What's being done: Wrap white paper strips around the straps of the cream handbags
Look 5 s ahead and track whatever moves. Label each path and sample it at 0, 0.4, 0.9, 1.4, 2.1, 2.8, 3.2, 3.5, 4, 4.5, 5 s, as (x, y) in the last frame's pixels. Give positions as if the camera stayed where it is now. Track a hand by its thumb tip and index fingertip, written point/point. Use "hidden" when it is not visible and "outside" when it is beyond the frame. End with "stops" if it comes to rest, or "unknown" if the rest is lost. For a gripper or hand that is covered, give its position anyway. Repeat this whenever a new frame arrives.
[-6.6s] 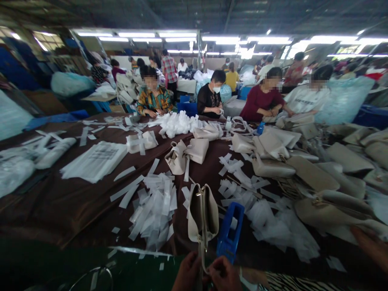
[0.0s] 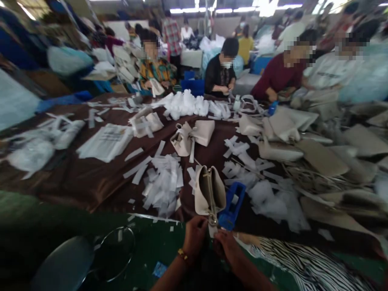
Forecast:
cream handbag with strap: (210, 191) (214, 191) (210, 191) (213, 193) (207, 186) (215, 170) (218, 176) stops
left hand: (211, 220)/(212, 224) (212, 234)/(213, 238) (208, 220)/(204, 224) (209, 215)/(214, 222) (211, 200)/(210, 209) (219, 184)/(217, 193) (206, 188)/(207, 197) (201, 167)/(197, 166) stops
right hand: (218, 231)/(217, 241) (215, 236)/(217, 247) (218, 240)/(220, 255) (259, 208)/(254, 219) (254, 209)/(254, 219) (228, 174)/(226, 182) (227, 180)/(226, 186) (225, 179)/(224, 180) (230, 200)/(228, 198) (229, 210)/(227, 207) (224, 209)/(221, 207)

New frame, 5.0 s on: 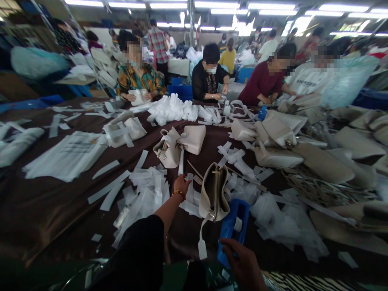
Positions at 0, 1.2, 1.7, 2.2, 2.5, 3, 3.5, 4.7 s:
white paper strip sleeve: hidden (195, 286) (180, 280) (182, 283) (184, 288) outside outside outside
left hand: (191, 181)/(186, 180) (196, 289)/outside outside/(179, 285) outside/(182, 289) outside outside outside outside
right hand: (224, 248)/(219, 243) (201, 276)/(202, 282) (199, 248)/(200, 253) (201, 246)/(201, 252) (201, 250)/(201, 255) (200, 262)/(195, 271) (207, 258)/(207, 254) (203, 258)/(204, 260)

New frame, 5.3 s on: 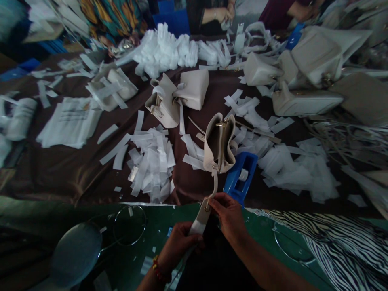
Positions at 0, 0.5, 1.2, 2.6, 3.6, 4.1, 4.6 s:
white paper strip sleeve: (196, 230) (195, 230) (196, 231) (190, 236) (191, 230) (193, 226) (200, 220)
left hand: (205, 238)/(202, 241) (203, 237)/(201, 239) (207, 233)/(203, 238) (198, 237)/(194, 243) (193, 215)/(201, 229) (196, 206)/(204, 218) (204, 200)/(209, 211)
right hand: (209, 199)/(211, 200) (208, 199)/(209, 199) (204, 203)/(206, 203) (204, 198)/(207, 199) (199, 206)/(203, 207) (202, 198)/(204, 200) (208, 186)/(207, 189)

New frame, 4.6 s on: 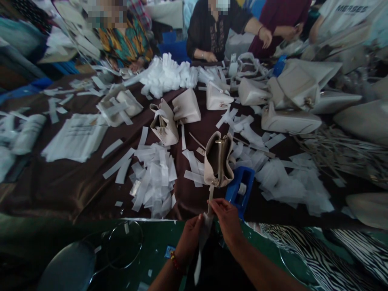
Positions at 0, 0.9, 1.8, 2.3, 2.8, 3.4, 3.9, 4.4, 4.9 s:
white paper strip sleeve: (203, 235) (204, 207) (201, 210) (199, 207) (205, 198) (210, 203) (209, 203) (209, 205) (209, 197)
left hand: (206, 214)/(211, 226) (204, 195)/(206, 207) (210, 193)/(210, 202) (205, 193)/(205, 205) (209, 184)/(211, 193) (218, 187)/(219, 190) (213, 182)/(218, 192) (218, 183)/(218, 189) (215, 182)/(213, 185)
right hand: (210, 200)/(209, 203) (208, 191)/(208, 194) (211, 183)/(209, 186) (209, 186)/(209, 185) (213, 183)/(210, 184) (218, 183)/(217, 185) (221, 188)/(216, 184) (220, 179)/(219, 178) (215, 171)/(215, 172)

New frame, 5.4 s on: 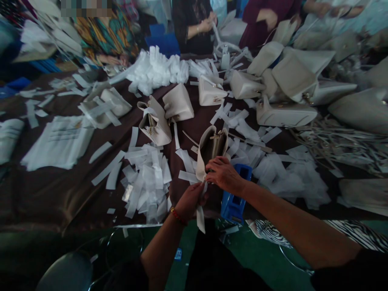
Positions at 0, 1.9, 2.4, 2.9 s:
white paper strip sleeve: (201, 205) (203, 198) (202, 184) (203, 181)
left hand: (208, 183)/(209, 186) (207, 188)/(206, 188) (204, 188)/(198, 179) (202, 188)/(202, 184)
right hand: (207, 180)/(207, 180) (239, 229)/(238, 226) (215, 217)/(214, 222) (204, 185)/(205, 186)

